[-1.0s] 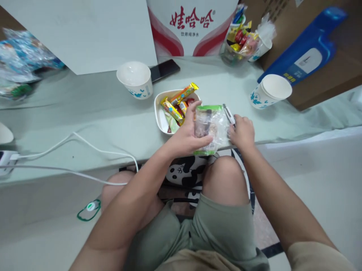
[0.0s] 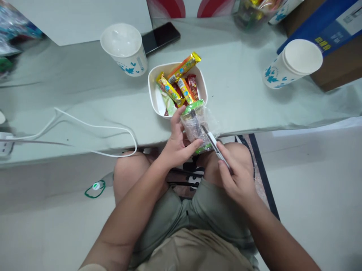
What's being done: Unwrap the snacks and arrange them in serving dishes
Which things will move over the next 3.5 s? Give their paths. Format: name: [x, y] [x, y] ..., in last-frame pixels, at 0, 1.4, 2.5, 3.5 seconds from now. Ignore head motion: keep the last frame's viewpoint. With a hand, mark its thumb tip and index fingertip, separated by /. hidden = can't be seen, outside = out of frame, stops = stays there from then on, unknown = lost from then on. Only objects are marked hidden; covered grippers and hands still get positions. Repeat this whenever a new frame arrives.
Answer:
green-edged snack packets: [196, 126] [185, 142] [188, 141] [199, 140]
clear plastic wrap: [201, 128] [194, 134] [180, 151] [193, 128]
white utility knife: [216, 147] [236, 101] stops
left hand: [206, 142]/[180, 102] [178, 133]/[193, 109] [184, 136]/[178, 121] [187, 112]/[171, 125]
right hand: [219, 162]/[215, 140] [224, 111]/[223, 111] unknown

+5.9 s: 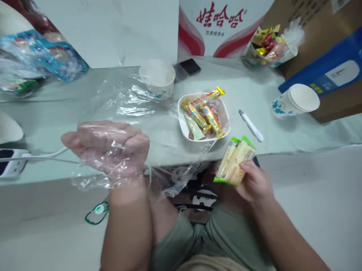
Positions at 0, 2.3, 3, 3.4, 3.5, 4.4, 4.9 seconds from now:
green-edged snack packets: [235, 161] [195, 118] stops
clear plastic wrap: hidden [194, 226] [231, 184] [225, 175] [221, 174] [210, 184] [192, 197]
right hand: [236, 159]/[230, 149] [230, 167]/[232, 168] [268, 155]/[275, 161] [267, 155]/[269, 158] [261, 158]/[260, 158] [248, 171]/[239, 154] [238, 179]/[233, 176]

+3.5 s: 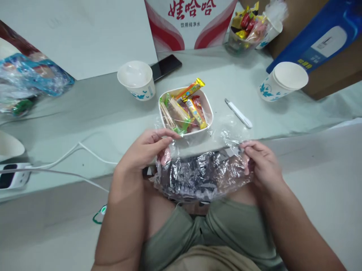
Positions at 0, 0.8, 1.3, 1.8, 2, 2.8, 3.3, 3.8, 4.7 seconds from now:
clear plastic wrap: [203, 166] [194, 177] [170, 190] [168, 183] [179, 179] [207, 158] [200, 158] [198, 157] [176, 169]
left hand: [179, 140]/[181, 140] [165, 145]/[168, 119] [155, 158]/[164, 142] [140, 139]/[146, 134] [143, 135]/[146, 134] [167, 131]/[166, 136] [170, 142]/[163, 128] [164, 136]/[156, 123] [169, 151]/[175, 140]
right hand: [243, 146]/[243, 146] [234, 160]/[227, 144] [219, 169]/[218, 167] [215, 173]/[217, 168] [236, 169]/[236, 166] [249, 158]/[255, 150] [236, 165]/[256, 151] [239, 182]/[231, 176] [224, 170]/[232, 141]

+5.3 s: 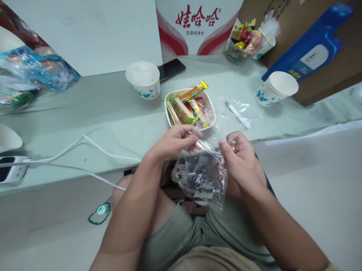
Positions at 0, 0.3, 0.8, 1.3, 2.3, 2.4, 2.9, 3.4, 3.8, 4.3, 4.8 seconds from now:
clear plastic wrap: [206, 166] [213, 165] [218, 148] [213, 146] [212, 148] [217, 146] [210, 155] [211, 159] [213, 160] [216, 159] [166, 71]
left hand: [204, 143]/[202, 138] [199, 137]/[197, 139] [205, 142]/[194, 129] [203, 146]/[207, 134] [208, 147]/[207, 143] [206, 147]/[209, 140] [204, 148]/[200, 141] [206, 147]/[209, 146] [208, 159]/[221, 148] [212, 153]/[209, 158] [140, 101]/[140, 117]
right hand: [217, 139]/[226, 144] [240, 147]/[231, 150] [224, 151]/[238, 134] [214, 149]/[221, 151] [215, 153]/[220, 149] [217, 152]/[222, 155] [230, 155]/[226, 160] [210, 163]/[213, 171] [214, 164]/[208, 164] [215, 154]/[218, 155] [168, 78]/[172, 75]

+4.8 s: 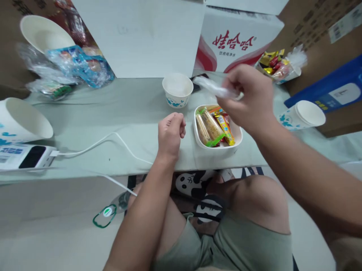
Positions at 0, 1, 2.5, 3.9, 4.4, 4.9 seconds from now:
clear plastic wrap: [215, 87] hidden [176, 87] stops
white utility knife: [262, 136] [262, 136] hidden [230, 126] [264, 123] [278, 136]
blue snack packets: [94, 70] [94, 70] [215, 116] [194, 118] [176, 114] [211, 145]
clear plastic wrap: [95, 72] [95, 72] [217, 115] [197, 119] [176, 109] [210, 145]
left hand: [185, 112]/[182, 127] [167, 107]/[165, 117] [174, 112]/[182, 100] [212, 129]/[198, 108] [193, 118]/[175, 95] [222, 143]/[213, 117]

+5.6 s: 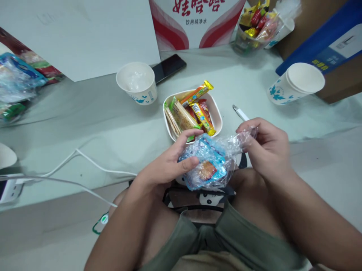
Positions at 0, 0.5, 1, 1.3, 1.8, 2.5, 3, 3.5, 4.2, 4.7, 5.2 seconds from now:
blue snack packets: [205, 163] [199, 155] [202, 163] [205, 166] [194, 133] [178, 133] [182, 135] [194, 140] [199, 136] [242, 116] [202, 114]
clear plastic wrap: [218, 157] [222, 141] [219, 146] [225, 142] [192, 120] [187, 128] [198, 131] [195, 162] [188, 167] [162, 145] [142, 128]
left hand: [200, 163]/[204, 135] [192, 151]/[193, 128] [200, 167]/[203, 136] [201, 165]/[203, 144] [184, 138]/[176, 118] [181, 136]/[165, 115] [180, 133]/[167, 116] [189, 135]/[186, 123] [175, 127]/[176, 123] unknown
right hand: [234, 133]/[236, 138] [247, 119]/[251, 121] [229, 135]/[225, 137] [255, 120]/[258, 109] [201, 164]/[197, 170] [195, 155]/[205, 125] [217, 135]/[219, 118] [193, 145]/[204, 118] [199, 138]/[204, 131] [246, 115]/[245, 113] [208, 119]/[209, 106]

